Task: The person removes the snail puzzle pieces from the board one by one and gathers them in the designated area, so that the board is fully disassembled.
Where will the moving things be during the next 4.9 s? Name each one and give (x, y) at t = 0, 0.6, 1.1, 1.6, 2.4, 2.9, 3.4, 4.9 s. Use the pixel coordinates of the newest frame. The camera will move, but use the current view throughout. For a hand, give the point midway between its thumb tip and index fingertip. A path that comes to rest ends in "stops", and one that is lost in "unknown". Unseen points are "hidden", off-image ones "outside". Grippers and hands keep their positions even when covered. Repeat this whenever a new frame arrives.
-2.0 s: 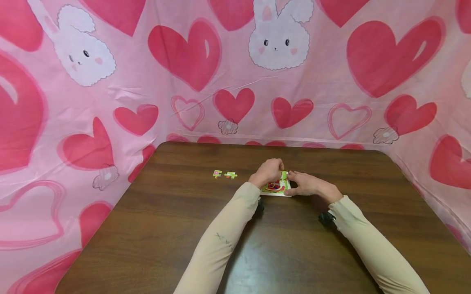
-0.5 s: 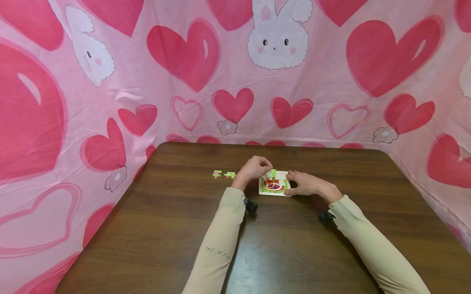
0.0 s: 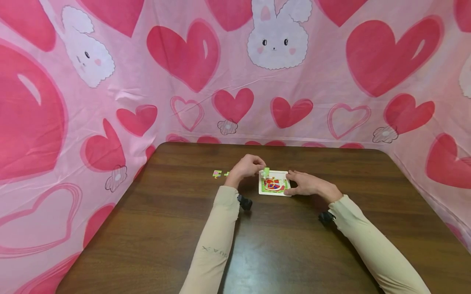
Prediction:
green corner puzzle piece: (265, 172) (254, 173) (246, 174) stops
left hand: (265, 168) (254, 169) (245, 170) (244, 170) (249, 166) (258, 167) (265, 173) (270, 180)

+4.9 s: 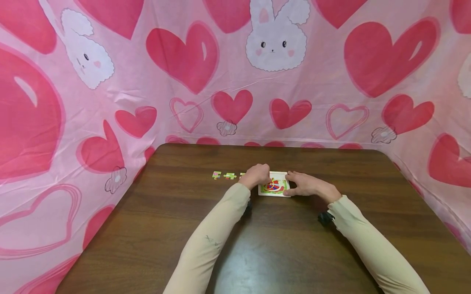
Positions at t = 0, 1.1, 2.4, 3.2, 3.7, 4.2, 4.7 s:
green and red edge puzzle piece: (266, 184) (267, 183) (265, 181) (253, 179) (243, 178) (237, 177) (227, 177)
left hand: (269, 181) (271, 179) (267, 181) (256, 177) (245, 176) (239, 175) (227, 174)

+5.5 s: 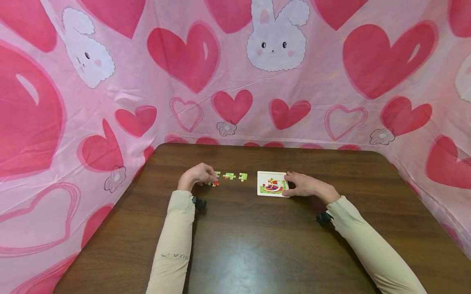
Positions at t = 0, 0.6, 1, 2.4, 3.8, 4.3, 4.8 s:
left hand: (216, 182) (214, 180) (218, 172) (264, 172) (273, 184) stops

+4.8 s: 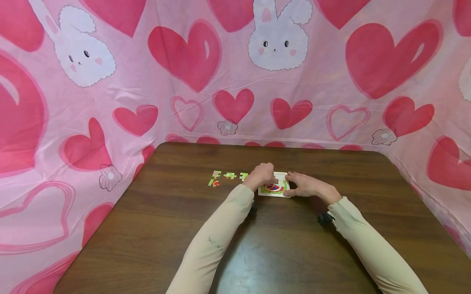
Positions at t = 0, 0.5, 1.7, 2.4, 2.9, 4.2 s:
multicolored four-tab puzzle piece: (274, 185) (274, 183) (256, 180) (237, 182) (230, 185) (229, 186)
left hand: (275, 183) (276, 184) (258, 179) (238, 178) (228, 181) (246, 173)

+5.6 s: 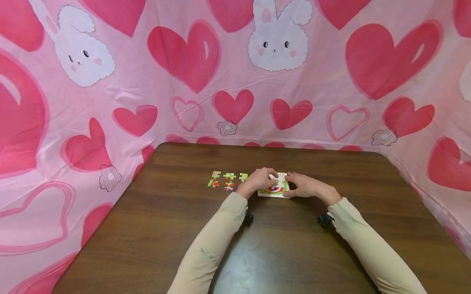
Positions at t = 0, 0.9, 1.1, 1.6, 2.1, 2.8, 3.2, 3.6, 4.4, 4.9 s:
green and white edge puzzle piece: (283, 185) (282, 184) (282, 184) (281, 182) (279, 182) (270, 182) (255, 182) (245, 184) (242, 188) (242, 189)
left hand: (279, 181) (280, 185) (279, 184) (279, 181) (277, 180) (265, 180) (251, 180) (241, 182) (241, 181) (250, 176)

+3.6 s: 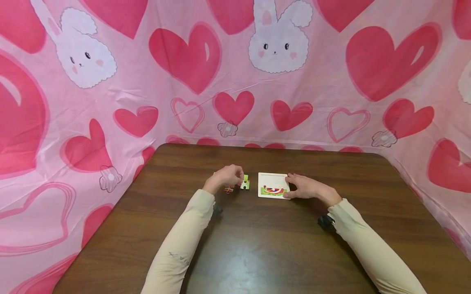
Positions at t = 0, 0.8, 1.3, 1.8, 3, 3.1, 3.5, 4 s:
left hand: (241, 183) (242, 182) (250, 177) (259, 180) (266, 192) (267, 192) (267, 190) (262, 183)

